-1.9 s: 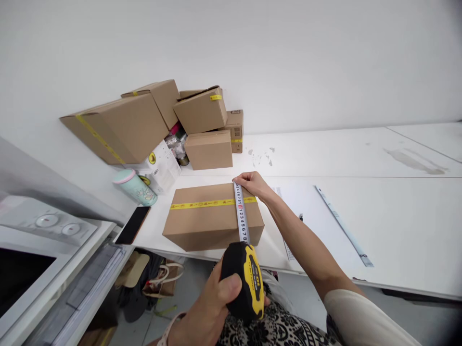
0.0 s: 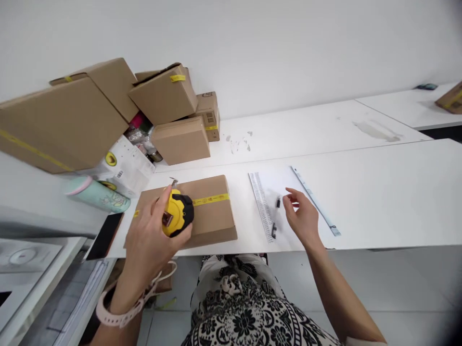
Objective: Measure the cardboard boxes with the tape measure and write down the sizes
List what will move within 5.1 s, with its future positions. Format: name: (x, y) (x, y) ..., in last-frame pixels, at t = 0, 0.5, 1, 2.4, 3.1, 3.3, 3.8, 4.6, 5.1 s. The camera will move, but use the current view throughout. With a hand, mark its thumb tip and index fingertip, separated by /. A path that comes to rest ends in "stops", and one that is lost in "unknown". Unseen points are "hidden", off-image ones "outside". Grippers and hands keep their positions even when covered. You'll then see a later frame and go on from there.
cardboard box with yellow tape: (189, 213) (187, 197) (187, 176) stops
yellow and black tape measure: (177, 212) (181, 190) (186, 162) stops
black and clear pen: (276, 217) (278, 211) (308, 209) (290, 215) stops
left hand: (192, 223)/(170, 187) (200, 193)/(181, 179) unknown
right hand: (283, 196)/(282, 188) (278, 209)/(273, 203) (303, 208)/(295, 214) (275, 222)/(283, 226) stops

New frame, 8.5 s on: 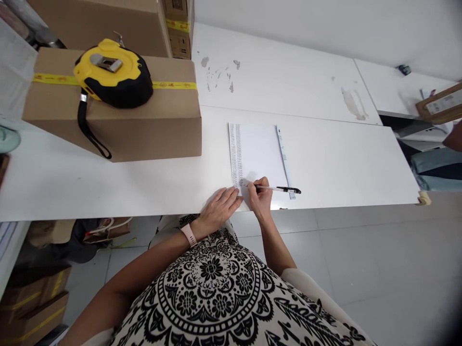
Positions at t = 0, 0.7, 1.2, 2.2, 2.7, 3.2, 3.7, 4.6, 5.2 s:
cardboard box with yellow tape: (115, 106) (115, 106) (115, 106) (115, 106) (115, 106) (130, 117) (144, 194) stops
yellow and black tape measure: (113, 75) (113, 75) (113, 75) (113, 75) (80, 73) outside outside (206, 159) (189, 161)
black and clear pen: (275, 187) (272, 188) (273, 187) (264, 206) stops
left hand: (233, 208)/(241, 198) (233, 206)/(241, 198) (233, 207)/(241, 198) (106, 121)/(26, 70) (89, 89)/(46, 54) outside unknown
right hand: (250, 182)/(254, 189) (248, 183)/(253, 189) (247, 183)/(253, 189) (244, 161)/(250, 143) (197, 161)/(207, 137) unknown

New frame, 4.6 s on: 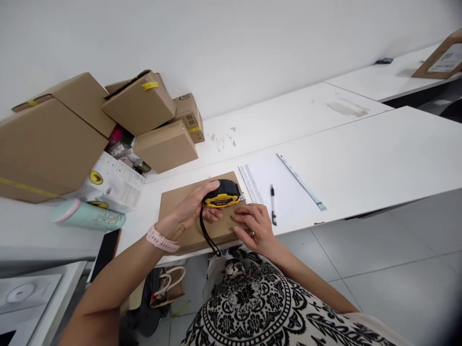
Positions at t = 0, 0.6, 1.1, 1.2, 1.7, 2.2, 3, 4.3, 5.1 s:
cardboard box with yellow tape: (202, 213) (202, 213) (202, 213) (202, 213) (202, 213) (202, 213) (183, 196) (192, 193) (192, 193)
yellow and black tape measure: (222, 194) (213, 198) (118, 266) (108, 283) (103, 289) (91, 306) (149, 275) (187, 286) (187, 285)
left hand: (221, 181)/(225, 191) (208, 185)/(218, 196) (102, 260)/(102, 293) (89, 276)/(91, 311) (81, 285)/(96, 300) (60, 307)/(86, 316) (126, 291)/(146, 266) (179, 299)/(183, 259) (178, 295)/(185, 257)
right hand: (235, 225)/(232, 218) (242, 217)/(235, 216) (240, 216)/(233, 216) (240, 217)/(233, 216) (239, 216)/(233, 217) (228, 220)/(228, 209) (208, 163)/(204, 153) (195, 162)/(199, 164) (196, 162)/(199, 164)

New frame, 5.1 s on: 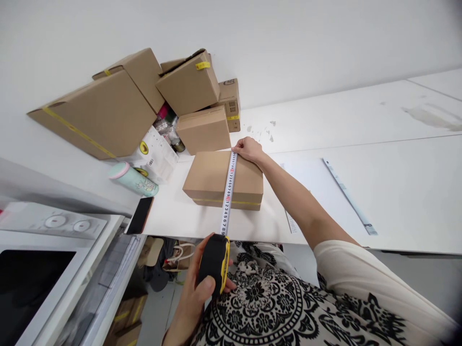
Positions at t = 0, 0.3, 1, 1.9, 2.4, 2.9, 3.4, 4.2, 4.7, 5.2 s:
cardboard box with yellow tape: (224, 179) (224, 179) (224, 179) (224, 179) (224, 179) (227, 182) (227, 193) (203, 181) stops
yellow and black tape measure: (214, 263) (215, 263) (214, 263) (214, 264) (185, 246) (174, 204) (154, 226) (213, 270) (195, 280) (203, 268)
left hand: (210, 270)/(212, 238) (211, 270)/(212, 237) (211, 273)/(212, 238) (209, 271)/(212, 238) (178, 261)/(186, 229) (164, 210)/(171, 192) (144, 238)/(153, 211) (207, 275)/(217, 250) (176, 281)/(208, 262) (183, 262)/(216, 243)
right hand: (233, 149)/(235, 152) (233, 149)/(236, 153) (234, 142)/(235, 153) (234, 141)/(235, 153) (272, 129)/(260, 135) unknown

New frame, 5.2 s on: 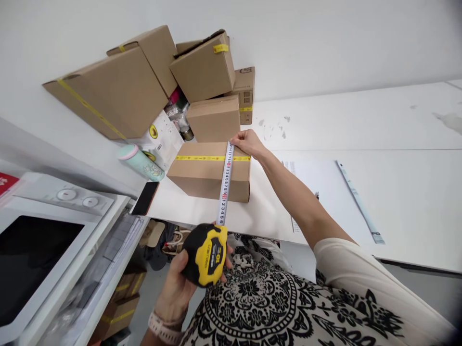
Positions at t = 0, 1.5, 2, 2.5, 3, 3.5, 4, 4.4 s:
cardboard box with yellow tape: (210, 171) (210, 171) (210, 171) (210, 171) (215, 182) (220, 161) (245, 142) (247, 142)
yellow and black tape measure: (205, 254) (232, 272) (241, 265) (225, 214) (213, 177) (228, 153) (259, 126) (262, 123)
black and clear pen: (317, 196) (317, 196) (317, 196) (317, 196) (317, 196) (313, 214) (364, 216) (339, 210)
left hand: (187, 246)/(219, 232) (235, 292)/(237, 234) (248, 301)/(235, 218) unknown
right hand: (230, 141)/(233, 145) (225, 151)/(233, 156) (256, 115)/(263, 122) (287, 185)/(279, 189) (320, 196)/(319, 193) (316, 202)/(311, 196) (332, 205)/(324, 208) (319, 201)/(307, 205)

